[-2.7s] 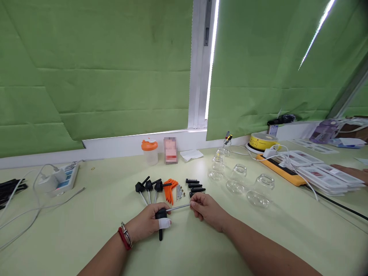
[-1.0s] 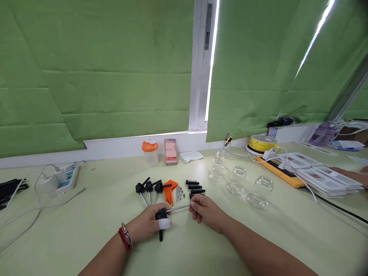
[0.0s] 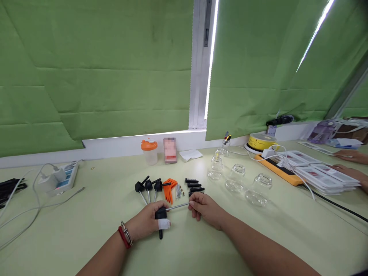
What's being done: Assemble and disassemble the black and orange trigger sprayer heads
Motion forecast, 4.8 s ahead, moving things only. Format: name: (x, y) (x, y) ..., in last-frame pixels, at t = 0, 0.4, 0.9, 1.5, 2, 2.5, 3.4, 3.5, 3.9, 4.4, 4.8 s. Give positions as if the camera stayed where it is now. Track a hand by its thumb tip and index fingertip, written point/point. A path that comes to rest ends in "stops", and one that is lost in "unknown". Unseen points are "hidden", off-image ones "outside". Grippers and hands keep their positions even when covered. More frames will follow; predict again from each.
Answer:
black sprayer head with metal tube: (162, 213) (162, 213) (162, 213) (162, 213) (162, 212) (162, 213) (110, 199) (110, 199) (107, 201) stops
left hand: (173, 224)/(171, 214) (172, 225)/(171, 214) (172, 222)/(171, 215) (172, 222)/(172, 214) (172, 220)/(171, 214) (172, 222)/(172, 214) (115, 200)/(111, 199) (116, 198)/(111, 197) (139, 196)/(145, 180) (140, 195)/(139, 184) (140, 189)/(137, 184)
right hand: (190, 201)/(191, 206) (190, 199)/(191, 208) (189, 204)/(190, 204) (190, 199)/(191, 209) (190, 202)/(191, 205) (190, 202)/(192, 208) (190, 201)/(190, 208) (191, 202)/(190, 205) (186, 191)/(183, 194) (185, 191)/(183, 195) (186, 189)/(184, 192)

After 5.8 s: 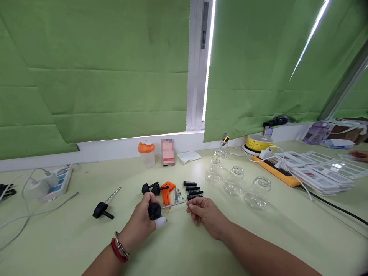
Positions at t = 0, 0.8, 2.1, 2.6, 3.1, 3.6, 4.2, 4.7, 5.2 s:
black sprayer head with metal tube: (156, 210) (163, 214) stops
left hand: (164, 218)/(155, 207) (161, 226)/(172, 208) (170, 217)/(172, 210) stops
right hand: (189, 206)/(189, 206) (191, 203)/(191, 202) (192, 202)/(190, 201) (191, 202)/(192, 204) (190, 201)/(193, 206) (189, 200)/(194, 210) (191, 202)/(193, 205) (190, 198)/(193, 209) (190, 203)/(193, 206)

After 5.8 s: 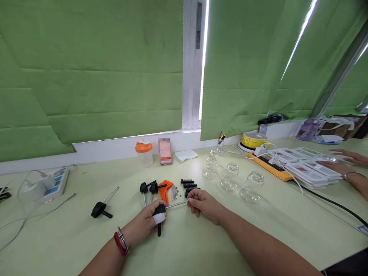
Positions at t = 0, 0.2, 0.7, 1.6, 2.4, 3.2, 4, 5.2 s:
black sprayer head with metal tube: (161, 209) (161, 209) (161, 210) (161, 209) (161, 210) (161, 210) (161, 210) (121, 202)
left hand: (167, 214)/(170, 208) (167, 214)/(169, 209) (168, 214)/(170, 209) (167, 214)/(170, 209) (167, 214)/(169, 208) (167, 215)/(168, 210) (166, 215)/(169, 208) (119, 201)/(117, 203)

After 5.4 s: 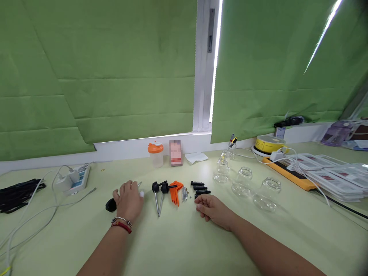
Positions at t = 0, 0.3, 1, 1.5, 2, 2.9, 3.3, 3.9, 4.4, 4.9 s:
black sprayer head with metal tube: (155, 189) (155, 189) (150, 198) (159, 200) (172, 221) (171, 210) stops
left hand: (139, 192)/(139, 186) (148, 200)/(162, 189) (145, 203)/(156, 200) (157, 205)/(164, 199) (173, 214)/(181, 220) (178, 217)/(174, 217) stops
right hand: (197, 205)/(196, 205) (196, 201)/(194, 202) (189, 190)/(189, 196) (196, 196)/(195, 197) (200, 200)/(198, 201) (199, 200)/(198, 200) (198, 203)/(199, 203) (198, 203)/(201, 208) (198, 199)/(201, 212) (198, 203)/(200, 206)

